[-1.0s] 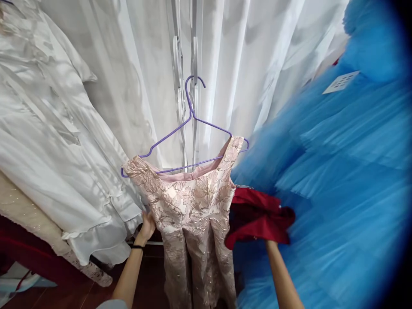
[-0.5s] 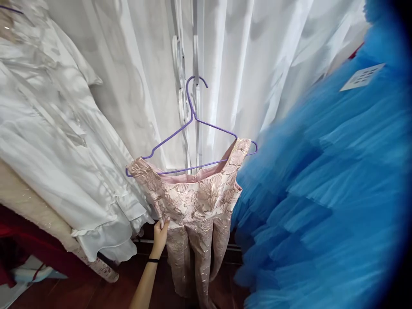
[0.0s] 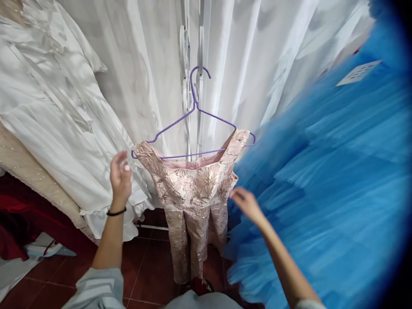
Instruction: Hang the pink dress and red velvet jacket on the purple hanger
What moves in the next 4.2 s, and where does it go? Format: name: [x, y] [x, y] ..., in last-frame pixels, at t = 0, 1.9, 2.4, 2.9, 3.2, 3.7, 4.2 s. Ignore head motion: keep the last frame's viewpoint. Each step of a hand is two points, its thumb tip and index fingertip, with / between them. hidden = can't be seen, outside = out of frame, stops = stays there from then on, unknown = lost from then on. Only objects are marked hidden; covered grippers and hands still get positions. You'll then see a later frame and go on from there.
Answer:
pink brocade dress: [195, 199] hidden hidden [179, 227] [164, 213] [187, 201] [220, 189]

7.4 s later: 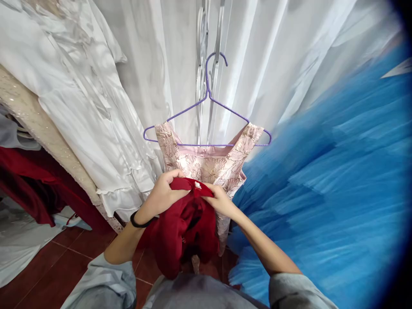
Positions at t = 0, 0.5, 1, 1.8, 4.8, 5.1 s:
pink brocade dress: [209, 169] [209, 169] [209, 169] [209, 169] [209, 169] [220, 191]
red velvet jacket: [183, 223] [183, 215] [84, 187] [172, 143] [194, 162] [192, 151]
left hand: [189, 189]/[183, 187] [164, 187]/[163, 184] [8, 172]/outside [186, 131]/[172, 151] [209, 123]/[204, 114] [251, 137]/[245, 137]
right hand: [199, 195]/[191, 190] [198, 218]/[184, 201] [117, 110]/[100, 106] [181, 81]/[180, 86] [280, 122]/[276, 113] [278, 123]/[280, 123]

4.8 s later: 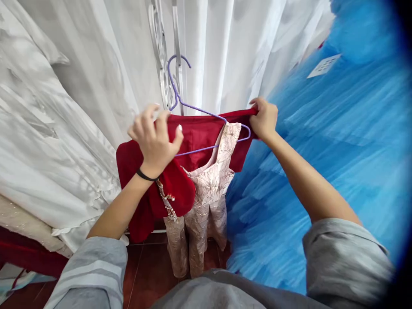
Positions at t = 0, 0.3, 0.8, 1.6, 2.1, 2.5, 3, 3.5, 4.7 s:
pink brocade dress: [206, 193] [206, 198] [201, 212] [191, 243] stops
red velvet jacket: [174, 172] [170, 161] [193, 164] [192, 166] [185, 169] [181, 168] [182, 167] [187, 167] [185, 163]
purple wire hanger: [182, 114] [182, 113] [181, 111] [177, 105] stops
left hand: [183, 130]/[175, 121] [224, 138]/[219, 139] unknown
right hand: [245, 120]/[240, 113] [244, 121]/[245, 122] [206, 174]/[201, 153] [238, 148]/[241, 132] [162, 146]/[166, 149] [178, 147]/[180, 154] [200, 168]/[205, 158] [200, 180]/[197, 183] [219, 202]/[220, 202]

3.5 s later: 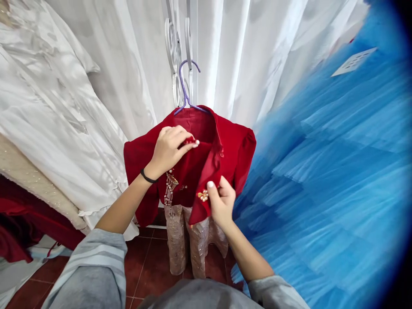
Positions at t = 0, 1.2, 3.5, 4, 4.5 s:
pink brocade dress: [193, 240] [193, 240] [192, 196] [191, 195] [188, 198]
left hand: [193, 142]/[192, 142] [176, 154]/[174, 155] [168, 201]/[167, 201] [148, 185]/[140, 174] [132, 142]/[133, 146]
right hand: [204, 176]/[202, 180] [226, 203]/[227, 204] unknown

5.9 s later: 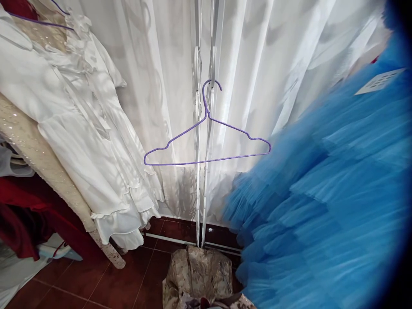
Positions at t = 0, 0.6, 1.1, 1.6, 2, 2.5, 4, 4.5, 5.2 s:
pink brocade dress: hidden [196, 242] [190, 228] [213, 205] [216, 204] [212, 203] [209, 196] stops
red velvet jacket: hidden hidden hidden hidden hidden hidden [206, 268] [216, 240] [229, 238]

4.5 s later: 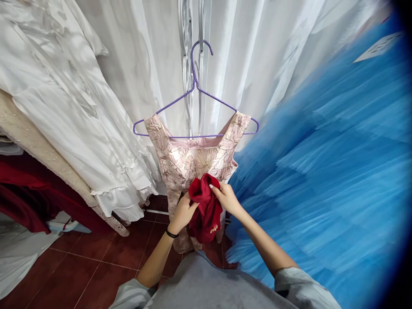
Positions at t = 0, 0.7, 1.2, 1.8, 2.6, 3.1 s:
red velvet jacket: [205, 206] [216, 204] [198, 215] [155, 223] [104, 138] [166, 135]
left hand: [200, 199]/[201, 191] [168, 193]/[168, 189] [155, 200]/[150, 202] [144, 187]/[138, 181] [56, 134]/[51, 134] [193, 128]/[188, 135]
right hand: [209, 184]/[213, 192] [290, 167]/[277, 162] [247, 187]/[241, 187] [190, 205]/[176, 204] unknown

